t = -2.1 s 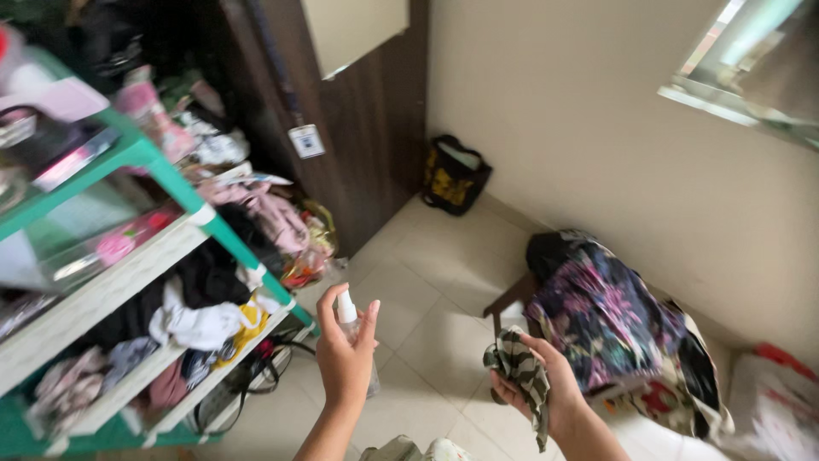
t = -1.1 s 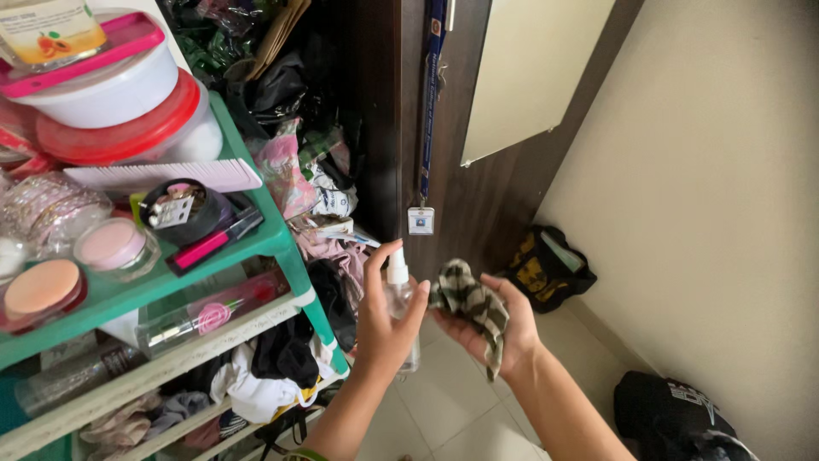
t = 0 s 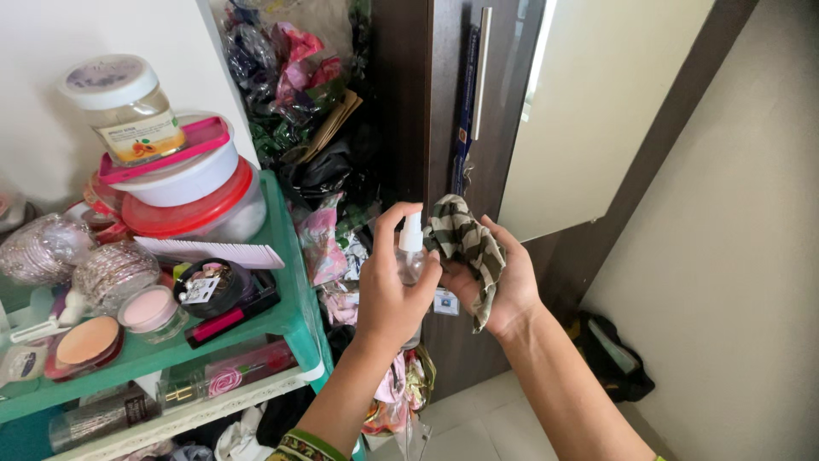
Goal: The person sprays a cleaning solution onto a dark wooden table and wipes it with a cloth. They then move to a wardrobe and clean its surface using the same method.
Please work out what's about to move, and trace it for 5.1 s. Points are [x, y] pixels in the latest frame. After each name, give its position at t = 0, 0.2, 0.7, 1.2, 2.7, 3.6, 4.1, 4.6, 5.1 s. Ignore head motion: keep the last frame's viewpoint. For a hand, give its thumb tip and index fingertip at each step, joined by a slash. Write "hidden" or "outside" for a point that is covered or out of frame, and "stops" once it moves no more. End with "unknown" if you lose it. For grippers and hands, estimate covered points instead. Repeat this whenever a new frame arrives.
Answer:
small clear spray bottle with white nozzle: [411, 268] [407, 268] [424, 249] [424, 223] [369, 176] [362, 176] [364, 170] [358, 179] [356, 174]
green and white checkered cloth: [466, 250] [458, 241] [458, 221] [455, 203] outside outside outside outside outside
left hand: [434, 255]/[413, 207] [428, 254]/[410, 211] [444, 236]/[428, 192] [444, 210]/[426, 168] [392, 164]/[364, 122] [385, 161]/[354, 122] [387, 157]/[357, 116] [382, 163]/[347, 123] [383, 158]/[346, 115]
right hand: [485, 218]/[449, 218] [474, 211]/[442, 212] [469, 188]/[436, 180] [470, 177]/[440, 168] outside outside outside outside outside

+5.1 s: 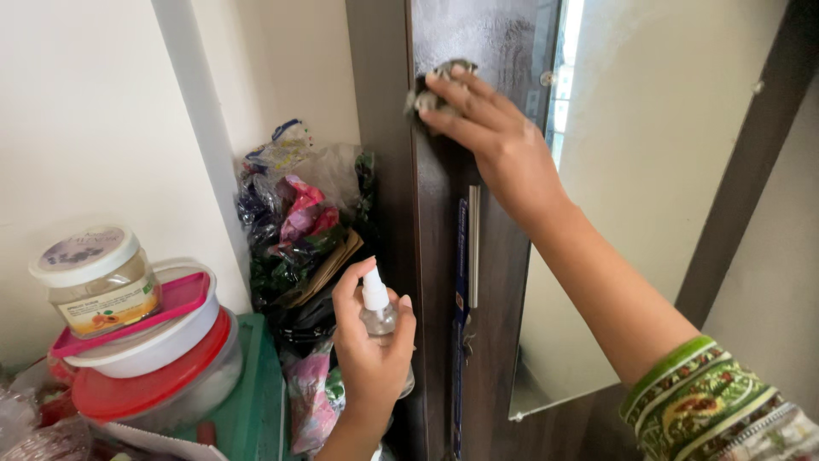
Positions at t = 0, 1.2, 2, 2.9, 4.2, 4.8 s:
small clear spray bottle with white nozzle: [379, 321] [379, 262] [390, 287] [376, 272] [375, 287] [389, 294]
green and white checkered cloth: [439, 93] [540, 121] [553, 139] [496, 151] [471, 277] [496, 328]
left hand: [409, 302]/[372, 263] [405, 241]/[373, 189] [416, 270]/[387, 219] [404, 256]/[369, 209] [400, 269]/[364, 232] [412, 278]/[378, 243]
right hand: [473, 127]/[434, 110] [552, 158]/[531, 107] [563, 169]/[540, 128] [516, 179]/[488, 145] [467, 297]/[478, 259] [493, 344]/[501, 313]

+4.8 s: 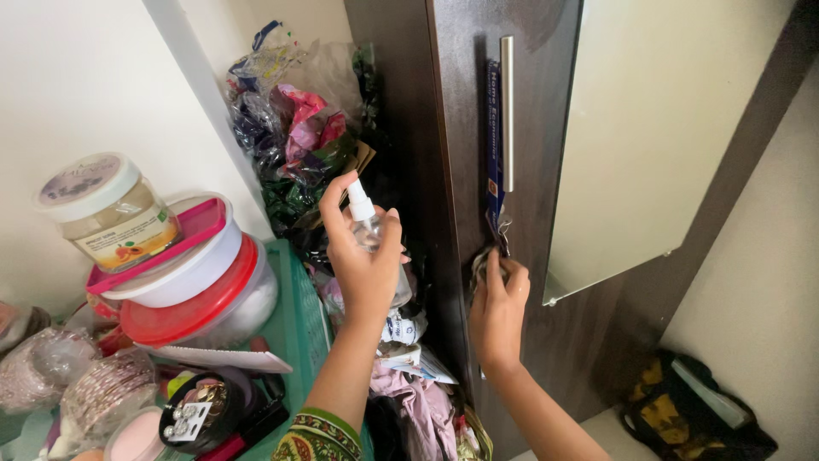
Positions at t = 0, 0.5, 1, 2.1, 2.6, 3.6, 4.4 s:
small clear spray bottle with white nozzle: [369, 234] [419, 237] [421, 245] [444, 237] [450, 227] [445, 224] [441, 243]
green and white checkered cloth: [486, 265] [522, 271] [514, 209] [533, 139] [532, 164] [541, 125] [562, 222]
left hand: [394, 215]/[352, 175] [444, 219]/[406, 180] [441, 221]/[398, 181] [459, 214]/[416, 147] [466, 206]/[426, 138] [463, 203]/[424, 132] [464, 225]/[420, 158]
right hand: [483, 282]/[493, 249] [524, 306]/[519, 266] [528, 246]/[511, 216] [548, 174]/[530, 140] [546, 197]/[533, 160] [549, 159]/[539, 123] [571, 229]/[575, 192]

